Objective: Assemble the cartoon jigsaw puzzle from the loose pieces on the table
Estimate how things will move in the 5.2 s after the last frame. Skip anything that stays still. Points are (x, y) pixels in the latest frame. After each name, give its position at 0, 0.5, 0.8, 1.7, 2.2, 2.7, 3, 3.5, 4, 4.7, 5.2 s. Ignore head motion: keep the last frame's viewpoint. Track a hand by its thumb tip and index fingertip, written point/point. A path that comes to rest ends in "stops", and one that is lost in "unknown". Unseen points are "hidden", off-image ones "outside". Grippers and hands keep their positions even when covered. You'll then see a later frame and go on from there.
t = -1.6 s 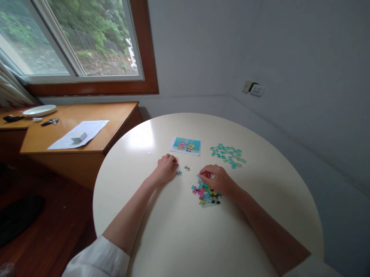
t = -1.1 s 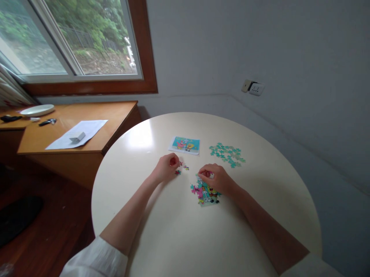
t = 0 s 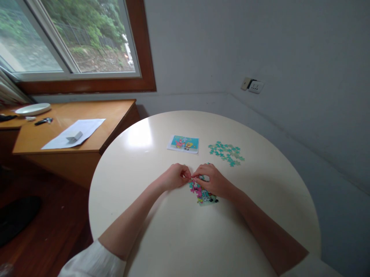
left hand: (186, 179)/(190, 181) (186, 180)/(190, 182) (186, 180)/(191, 183) (187, 180)/(192, 183) (187, 181)/(193, 185) (188, 180)/(189, 181) (189, 178)/(187, 180) (174, 165)/(174, 167) (175, 173)/(175, 171) (177, 167)/(179, 168) (179, 169)/(183, 169)

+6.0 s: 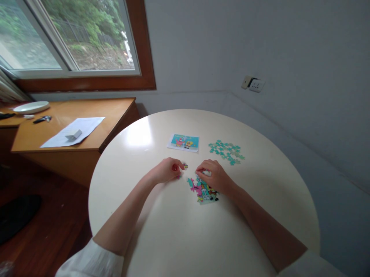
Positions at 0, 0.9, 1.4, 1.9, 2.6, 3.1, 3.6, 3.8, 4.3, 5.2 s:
teal puzzle piece with pink tab: (180, 173) (182, 177) (187, 174) (183, 181) (180, 183) (186, 183) (188, 188) stops
left hand: (178, 173)/(183, 173) (178, 173)/(181, 174) (184, 172)/(185, 171) (184, 179)/(185, 181) (182, 181)/(183, 184) (185, 183)/(186, 182) (186, 186)/(189, 187) stops
right hand: (198, 172)/(198, 174) (196, 173)/(197, 175) (191, 176)/(191, 179) (189, 180)/(191, 182) (188, 182)/(189, 185) (191, 180)/(192, 184) (194, 177)/(195, 181) stops

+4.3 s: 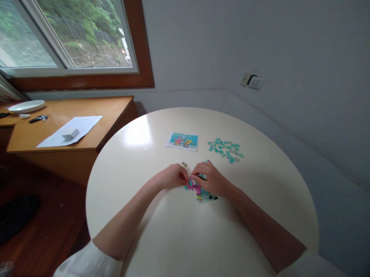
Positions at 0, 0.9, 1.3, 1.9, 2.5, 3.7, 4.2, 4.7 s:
teal puzzle piece with pink tab: (187, 187) (188, 187) (188, 187) (189, 187) (189, 187) (170, 189) stops
left hand: (184, 184)/(188, 187) (185, 183)/(187, 188) (185, 184)/(187, 189) (185, 185)/(185, 189) (185, 184)/(185, 189) (183, 177)/(183, 180) (178, 171)/(181, 173) (182, 173)/(183, 175)
right hand: (192, 176)/(193, 180) (193, 175)/(193, 179) (192, 175)/(193, 179) (193, 175)/(193, 179) (193, 175)/(194, 179) (200, 166)/(199, 170) (209, 162)/(207, 163) (210, 166)/(210, 171)

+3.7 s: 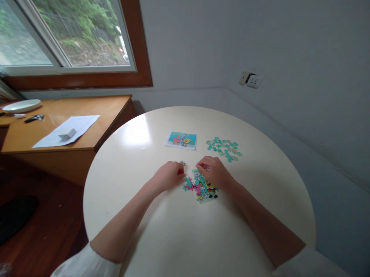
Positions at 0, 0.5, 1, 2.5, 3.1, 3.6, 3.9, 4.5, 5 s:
yellow and purple puzzle piece: (183, 163) (183, 163) (183, 163) (181, 164) hidden hidden hidden hidden (162, 167)
partly assembled cartoon puzzle: (202, 188) (202, 188) (202, 188) (202, 188) (202, 188) (202, 188) (202, 188) (202, 188) (193, 187)
left hand: (182, 176)/(182, 179) (177, 170)/(179, 173) (180, 172)/(182, 175) (178, 166)/(183, 166) (171, 164)/(171, 164) (166, 164)/(165, 163) (165, 164)/(164, 163) (165, 162)/(164, 163) (194, 212)/(189, 188)
right hand: (198, 166)/(198, 169) (208, 161)/(205, 162) (209, 165)/(209, 170) (196, 169)/(193, 169) (185, 190)/(182, 167) (208, 160)/(207, 156) (206, 163)/(204, 160) (210, 162)/(209, 161) (214, 161)/(210, 161)

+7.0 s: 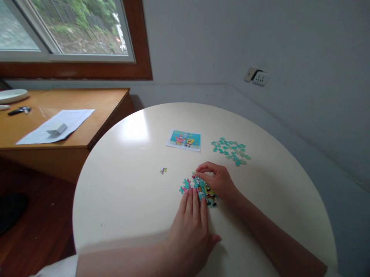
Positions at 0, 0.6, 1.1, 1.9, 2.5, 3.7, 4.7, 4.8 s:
left hand: (221, 237)/(205, 199) (220, 238)/(205, 198) (220, 236)/(205, 198) (220, 235)/(205, 199) (220, 235)/(204, 199) (210, 216)/(201, 199) (211, 215)/(202, 186) (211, 214)/(202, 186)
right hand: (194, 173)/(197, 174) (192, 177)/(192, 179) (192, 178)/(193, 180) (192, 179)/(191, 179) (192, 179)/(191, 181) (200, 176)/(193, 181) (211, 166)/(201, 164) (211, 166)/(201, 164)

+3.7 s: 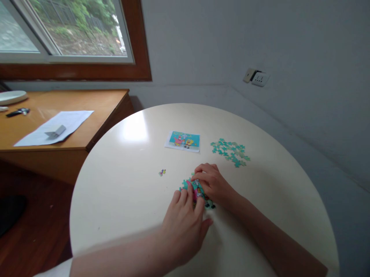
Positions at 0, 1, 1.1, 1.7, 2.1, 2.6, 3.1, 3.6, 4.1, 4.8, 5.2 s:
left hand: (209, 218)/(200, 201) (210, 217)/(201, 188) (210, 217)/(201, 188) (212, 219)/(201, 191) stops
right hand: (199, 177)/(192, 183) (210, 167)/(200, 165) (210, 167)/(200, 165) (203, 178)/(195, 178) (206, 192)/(195, 187) (204, 190)/(195, 191) (202, 190)/(196, 192) (203, 189)/(196, 191) (207, 193)/(195, 191) (205, 194)/(195, 189) (203, 192)/(195, 187)

